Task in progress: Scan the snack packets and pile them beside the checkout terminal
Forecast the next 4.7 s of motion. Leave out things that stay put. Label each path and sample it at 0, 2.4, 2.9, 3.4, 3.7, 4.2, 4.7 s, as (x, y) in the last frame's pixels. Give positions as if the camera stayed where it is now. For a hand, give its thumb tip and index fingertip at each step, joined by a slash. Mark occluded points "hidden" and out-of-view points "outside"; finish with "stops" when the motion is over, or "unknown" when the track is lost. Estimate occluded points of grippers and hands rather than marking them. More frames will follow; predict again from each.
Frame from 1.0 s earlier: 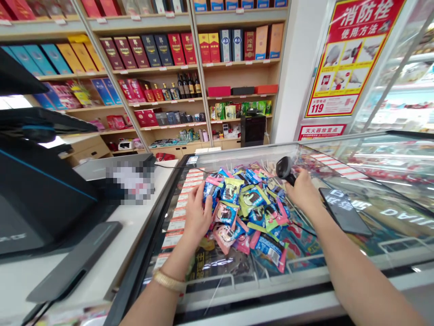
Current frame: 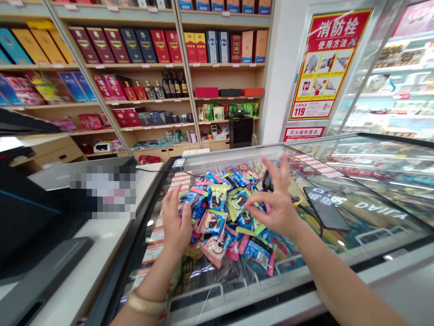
right hand: (249, 200)/(250, 199) (314, 206)/(339, 191) (317, 203)/(341, 191) (327, 200)/(333, 194) (291, 202)/(298, 182) (210, 224)/(208, 227) (245, 196)/(238, 186)

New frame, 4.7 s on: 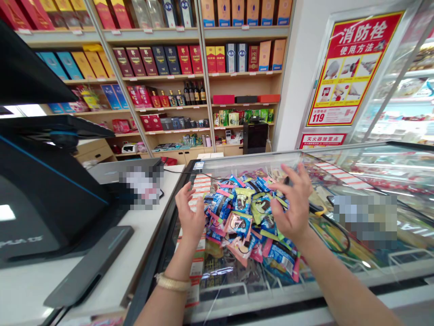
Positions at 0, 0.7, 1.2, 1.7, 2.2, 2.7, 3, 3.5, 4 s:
black handheld barcode scanner: (288, 187) (291, 190) (285, 192) (269, 219) (261, 222) (258, 224) (259, 225) (278, 201) (276, 200)
blue and pink snack packet: (218, 204) (214, 201) (199, 193) (199, 195) (217, 200) (219, 202) (219, 201) (161, 197) (112, 222)
left hand: (199, 196)/(191, 184) (220, 207)/(213, 189) (195, 190)/(204, 189) (215, 197)/(202, 188) (225, 204)/(214, 187) (227, 207)/(217, 190) (227, 207)/(218, 191) (170, 199)/(156, 191) (116, 223)/(104, 227)
right hand: (272, 199)/(265, 190) (292, 197)/(293, 190) (283, 205)/(282, 197) (270, 227)/(270, 226) (267, 231)/(258, 221) (265, 234)/(261, 231) (264, 235)/(258, 229) (277, 211)/(277, 206) (276, 208)/(275, 202)

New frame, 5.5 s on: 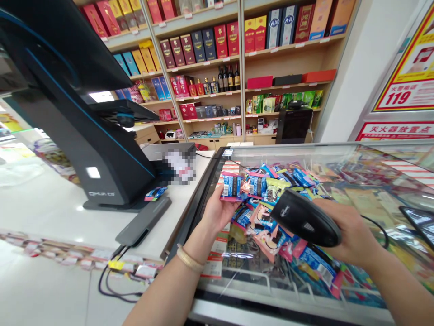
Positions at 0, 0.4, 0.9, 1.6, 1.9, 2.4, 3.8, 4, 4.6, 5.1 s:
black handheld barcode scanner: (306, 218) (298, 225) (293, 228) (316, 206) (314, 204) (318, 195) hidden (303, 217) (304, 216) (318, 206)
blue and pink snack packet: (232, 186) (234, 189) (236, 189) (190, 173) (160, 181) (156, 186) stops
blue and pink snack packet: hidden hidden hidden hidden hidden hidden (232, 185) (237, 188) (234, 187) (174, 185)
left hand: (227, 182)/(235, 183) (226, 182)/(234, 179) (227, 180)/(237, 181) (196, 173)/(195, 168) (162, 186)/(157, 180) (189, 177)/(179, 165) (239, 194)/(229, 179) (241, 197)/(233, 181) (235, 194)/(231, 181) (178, 192)/(173, 184)
right hand: (306, 228)/(297, 215) (303, 233)/(296, 225) (303, 237)/(295, 230) (315, 215)/(313, 204) (317, 215)/(314, 203) (318, 205)/(318, 198) unknown

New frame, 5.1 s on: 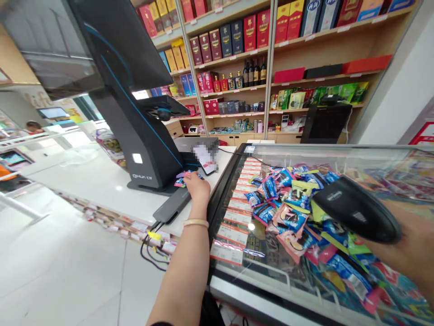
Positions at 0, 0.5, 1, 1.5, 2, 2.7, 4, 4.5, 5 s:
black handheld barcode scanner: (356, 210) (356, 207) (342, 209) (341, 211) (338, 219) (315, 225) (353, 206) (343, 204) (341, 204)
blue and pink snack packet: hidden (256, 183) (261, 191) (252, 175) (256, 178) (267, 187) (195, 179) stops
blue and pink snack packet: hidden hidden hidden hidden hidden hidden (252, 197) (251, 197) (243, 183)
left hand: (202, 181)/(199, 173) (255, 190)/(253, 177) (269, 200)/(270, 182) (249, 177)/(249, 172) (260, 187)/(252, 165) (268, 193)/(272, 172) (238, 182)/(233, 167) (253, 207)/(252, 194) (249, 191)/(246, 180)
right hand: (356, 220)/(356, 215) (356, 218)/(352, 208) (346, 219)/(338, 206) (344, 221)/(338, 208) (341, 229)/(331, 211) (328, 237)/(316, 222) (353, 215)/(352, 206) (346, 215)/(343, 203) (342, 215)/(341, 205)

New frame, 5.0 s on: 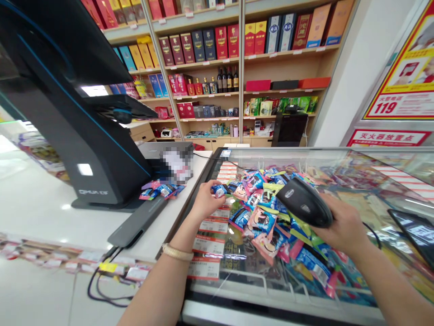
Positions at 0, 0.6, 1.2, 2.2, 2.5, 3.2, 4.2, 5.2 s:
black handheld barcode scanner: (304, 203) (299, 217) (294, 223) (293, 222) (307, 212) (313, 204) (306, 204) (292, 216)
blue and pink snack packet: (219, 190) (232, 186) (237, 190) (239, 192) (205, 176) (160, 180) hidden hidden
blue and pink snack packet: (240, 218) (240, 218) (240, 218) (240, 218) (240, 218) (240, 218) (229, 207) (240, 193)
left hand: (225, 198)/(222, 186) (236, 194)/(230, 178) (242, 201)/(238, 182) (241, 204)/(242, 184) (207, 185)/(204, 167) (186, 181)/(171, 166) (227, 217)/(226, 203) (248, 207)/(235, 185)
right hand: (306, 213)/(305, 203) (303, 226)/(294, 213) (301, 230)/(291, 218) (302, 229)/(292, 219) (309, 223)/(304, 208) (313, 214)/(312, 204) (309, 214)/(305, 202) (299, 227)/(290, 214)

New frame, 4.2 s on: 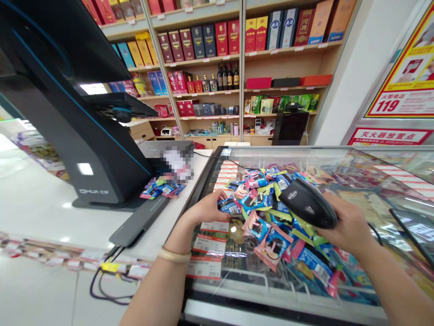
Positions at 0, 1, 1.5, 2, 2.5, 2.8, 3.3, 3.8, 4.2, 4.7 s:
black handheld barcode scanner: (308, 204) (293, 216) (301, 214) (317, 208) (317, 200) (315, 198) (312, 201) (303, 215) (296, 218) (294, 218)
blue and pink snack packet: (230, 206) (242, 193) (219, 178) hidden hidden hidden hidden hidden hidden hidden
blue and pink snack packet: hidden hidden hidden hidden (241, 193) (242, 201) (232, 191) (234, 190) (242, 193) (243, 194)
left hand: (228, 217)/(227, 203) (249, 206)/(237, 185) (224, 185)/(213, 175) unknown
right hand: (311, 214)/(307, 202) (301, 226)/(292, 214) (303, 225)/(298, 210) (319, 217)/(317, 204) (317, 210)/(318, 201) (317, 208)/(315, 198) (316, 213)/(311, 198) (307, 224)/(300, 209) (305, 227)/(295, 216) (303, 228)/(294, 219)

